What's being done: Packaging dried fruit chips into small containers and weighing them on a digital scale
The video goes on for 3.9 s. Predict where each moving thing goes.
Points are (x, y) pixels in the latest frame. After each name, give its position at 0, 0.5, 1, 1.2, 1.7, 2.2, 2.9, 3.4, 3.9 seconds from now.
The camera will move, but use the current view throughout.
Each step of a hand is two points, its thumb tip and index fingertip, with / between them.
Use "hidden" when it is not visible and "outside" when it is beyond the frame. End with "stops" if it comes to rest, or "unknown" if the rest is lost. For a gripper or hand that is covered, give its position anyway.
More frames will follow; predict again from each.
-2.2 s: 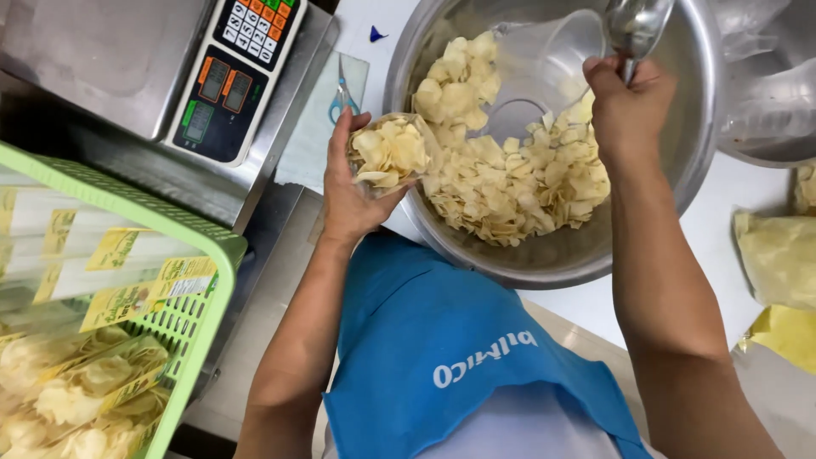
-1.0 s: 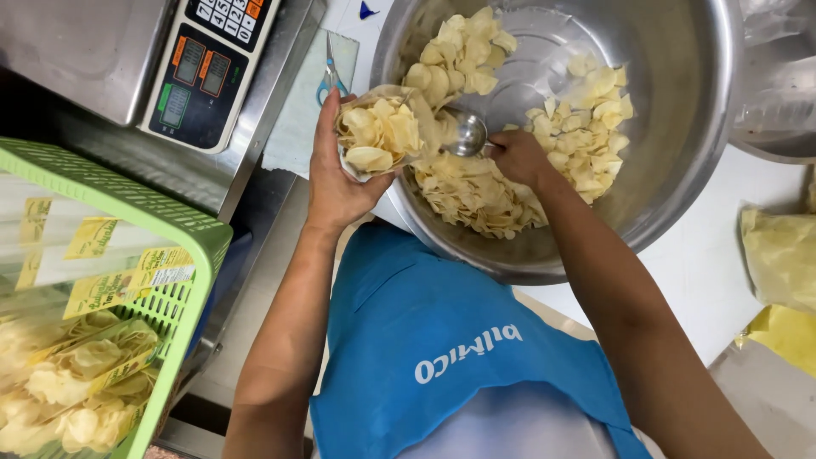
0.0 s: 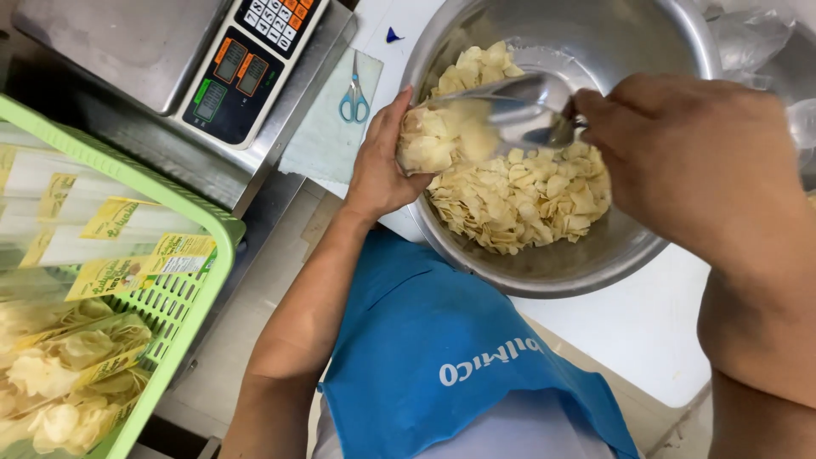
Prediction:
metal scoop: (523, 112) (526, 145) (474, 164) (520, 159) (520, 124) (556, 114) (552, 187) (539, 172) (517, 159)
clear chip bag with yellow label: (436, 138) (394, 133) (397, 137) (408, 135) (433, 139) (428, 137) outside outside outside
left hand: (433, 175)/(406, 90) (410, 168)/(359, 99) (412, 171)/(361, 98) (417, 169)/(371, 96) (432, 175)/(395, 89) (434, 174)/(391, 86) outside outside outside
right hand: (621, 140)/(589, 100) (559, 166)/(556, 163) (503, 183)/(496, 177) (557, 181)/(549, 170) (598, 136)/(584, 115) (615, 158)/(606, 133) (576, 227)/(577, 215) (559, 214)/(561, 208) (535, 200)/(538, 192)

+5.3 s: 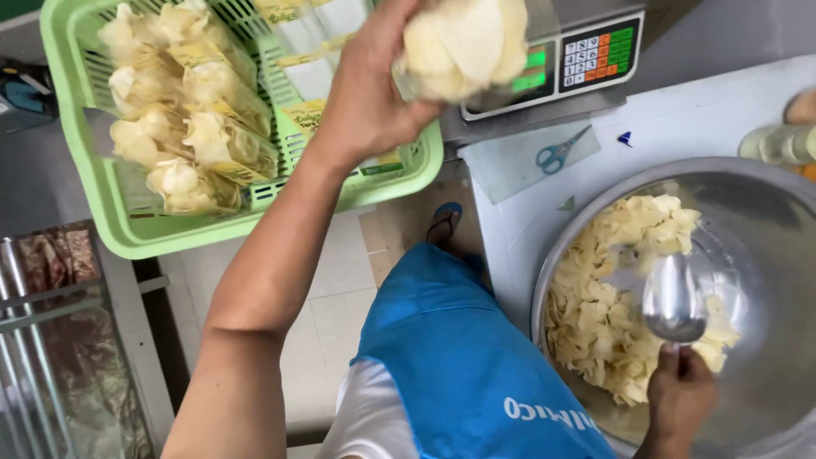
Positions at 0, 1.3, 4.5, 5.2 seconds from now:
metal scoop: (675, 300) (683, 364) (807, 379) outside
clear chip bag with yellow label: (469, 48) (623, 256) hidden (385, 93)
clear chip bag with yellow label: (293, 100) (293, 100) (509, 85) (615, 271)
clear plastic funnel cup: (722, 290) (722, 290) outside (753, 292)
left hand: (458, 89)/(442, 2) (588, 269)/(641, 210) (416, 109)/(417, 106) (610, 288)/(622, 289)
right hand: (669, 348)/(672, 353) (694, 424)/(698, 418) (738, 373)/(740, 388) (761, 323)/(770, 340)

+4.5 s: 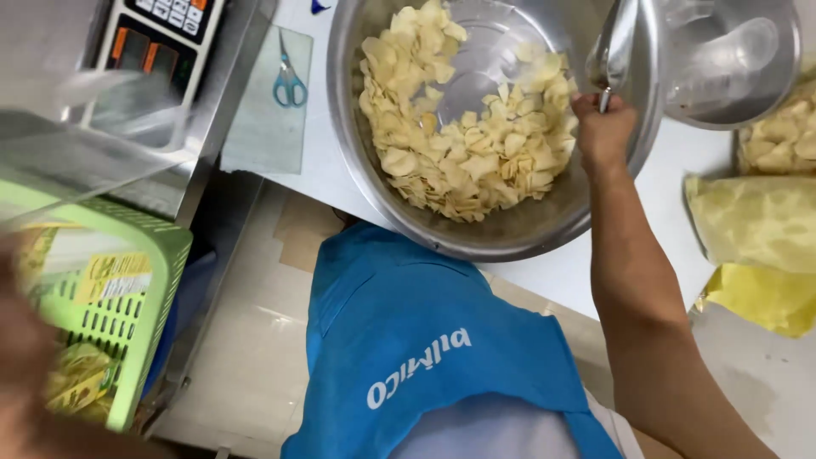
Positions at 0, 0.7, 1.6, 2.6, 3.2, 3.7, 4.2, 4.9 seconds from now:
metal scoop: (613, 45) outside (387, 64) (543, 173) (485, 178) (485, 173) (467, 201) (513, 103)
clear chip bag with yellow label: (89, 134) (346, 177) (343, 199) (331, 161) (352, 159) (353, 161) (369, 156) (413, 146)
clear plastic funnel cup: (720, 66) (503, 34) (390, 168) (318, 145) (343, 138) (345, 137) (372, 136) (447, 130)
left hand: (23, 264)/(39, 250) (353, 200)/(359, 191) (393, 225)/(336, 121) (358, 188)/(273, 106) (376, 186)/(290, 104) (378, 185)/(291, 105) (396, 182)/(317, 104) (437, 172)/(395, 89)
right hand: (575, 92)/(585, 103) (530, 52)/(546, 59) (435, 138)/(436, 144) (573, 165)/(572, 167) (517, 179)/(511, 174) (523, 182)/(512, 173) (498, 202)/(489, 207) (581, 88)/(582, 69)

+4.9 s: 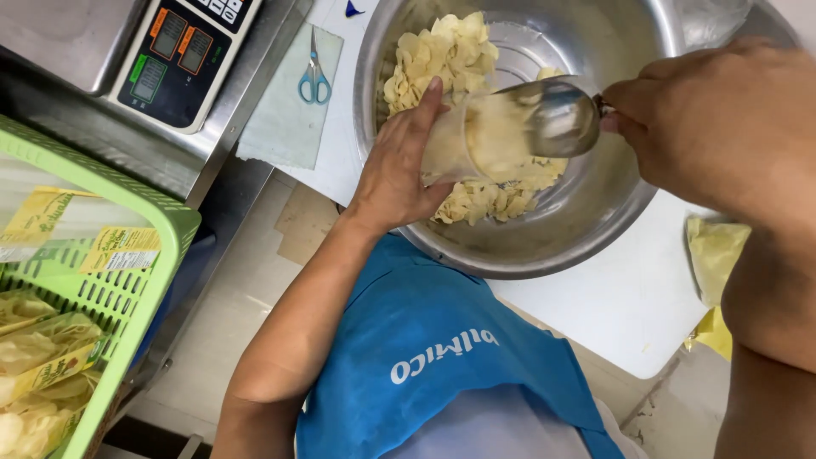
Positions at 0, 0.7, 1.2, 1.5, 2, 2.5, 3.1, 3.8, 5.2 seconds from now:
metal scoop: (542, 120) (570, 108) (471, 194) (479, 180) (522, 130) (534, 110) (554, 98) (449, 87) (512, 98)
clear chip bag with yellow label: (444, 147) (385, 139) (393, 135) (395, 135) (447, 147) (448, 136) (398, 150) (388, 147) (408, 139)
clear plastic funnel cup: (474, 138) (393, 126) (399, 119) (403, 119) (466, 139) (462, 127) (403, 145) (392, 143) (415, 135)
left hand: (457, 178)/(432, 90) (405, 163)/(324, 82) (412, 163)/(334, 81) (407, 162)/(339, 80) (453, 173)/(439, 84) (457, 168)/(409, 71) (410, 172)/(327, 95) (405, 175)/(324, 95) (420, 170)/(347, 87)
right hand: (612, 114)/(614, 97) (595, 140)/(598, 134) (489, 202)/(485, 205) (517, 191)/(508, 185) (592, 133)/(589, 121) (608, 135)/(598, 116) (573, 126)/(576, 120) (481, 119)/(477, 117) (556, 117)/(545, 110)

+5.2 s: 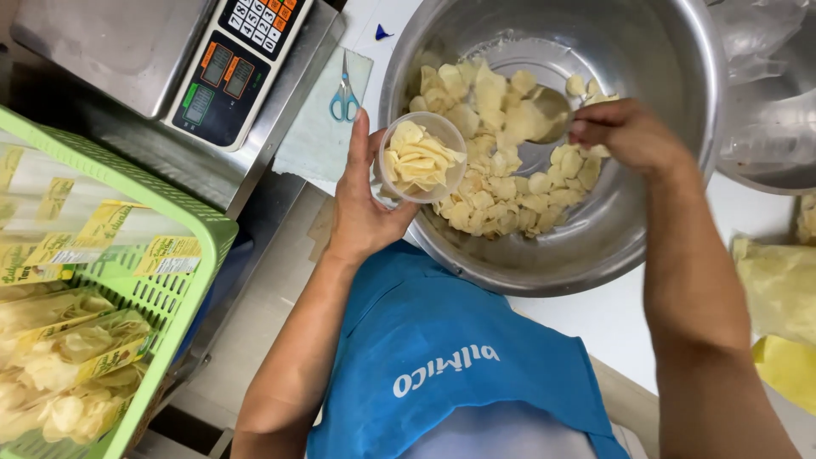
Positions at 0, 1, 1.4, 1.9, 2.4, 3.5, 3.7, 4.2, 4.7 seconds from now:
metal scoop: (529, 115) (579, 118) (607, 116) (630, 66) (541, 70) (449, 73) (453, 73) (491, 64) (567, 55)
clear chip bag with yellow label: (416, 161) (460, 138) (474, 140) (484, 157) (473, 163) (400, 165) (403, 160) (380, 154) (381, 161)
clear plastic funnel cup: (422, 157) (468, 128) (483, 135) (498, 150) (487, 156) (416, 153) (422, 152) (425, 143) (461, 139)
left hand: (429, 190)/(356, 115) (469, 163)/(418, 77) (485, 169)/(436, 78) (500, 185)/(451, 85) (478, 192)/(441, 92) (412, 192)/(348, 115) (409, 183)/(354, 112) (408, 186)/(333, 111) (410, 186)/(328, 115)
right hand: (575, 133)/(563, 127) (665, 121)/(660, 109) (704, 132)/(691, 107) (600, 147)/(608, 159) (529, 164)/(537, 168) (462, 160)/(489, 187) (469, 159)/(482, 182) (481, 144)/(498, 173) (521, 140)/(523, 153)

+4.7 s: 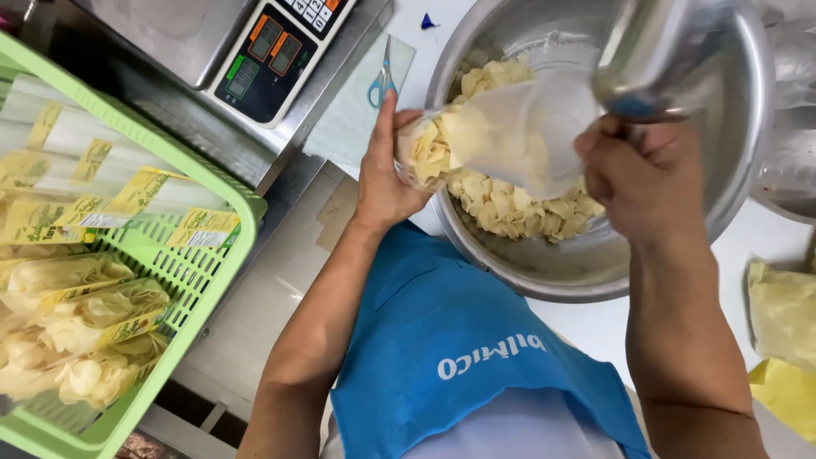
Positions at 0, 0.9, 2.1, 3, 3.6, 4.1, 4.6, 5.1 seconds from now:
metal scoop: (653, 57) (768, 154) (729, 126) (575, 124) (509, 106) (582, 121) (593, 118) (612, 101)
clear chip bag with yellow label: (431, 148) outside outside outside (320, 124) (383, 142) (456, 138) (457, 116)
clear plastic funnel cup: (525, 133) (636, 170) (620, 127) (603, 57) stops
left hand: (453, 176)/(387, 95) outside outside outside (353, 165)/(261, 95) (391, 179)/(321, 104) (451, 171)/(409, 89) (451, 150)/(398, 66)
right hand: (586, 140)/(589, 152) (677, 202)/(678, 217) (640, 159)/(658, 182) (592, 165)/(595, 168) (537, 121)/(532, 117) (623, 146)/(618, 130) (673, 129)/(670, 97) (686, 115)/(689, 80)

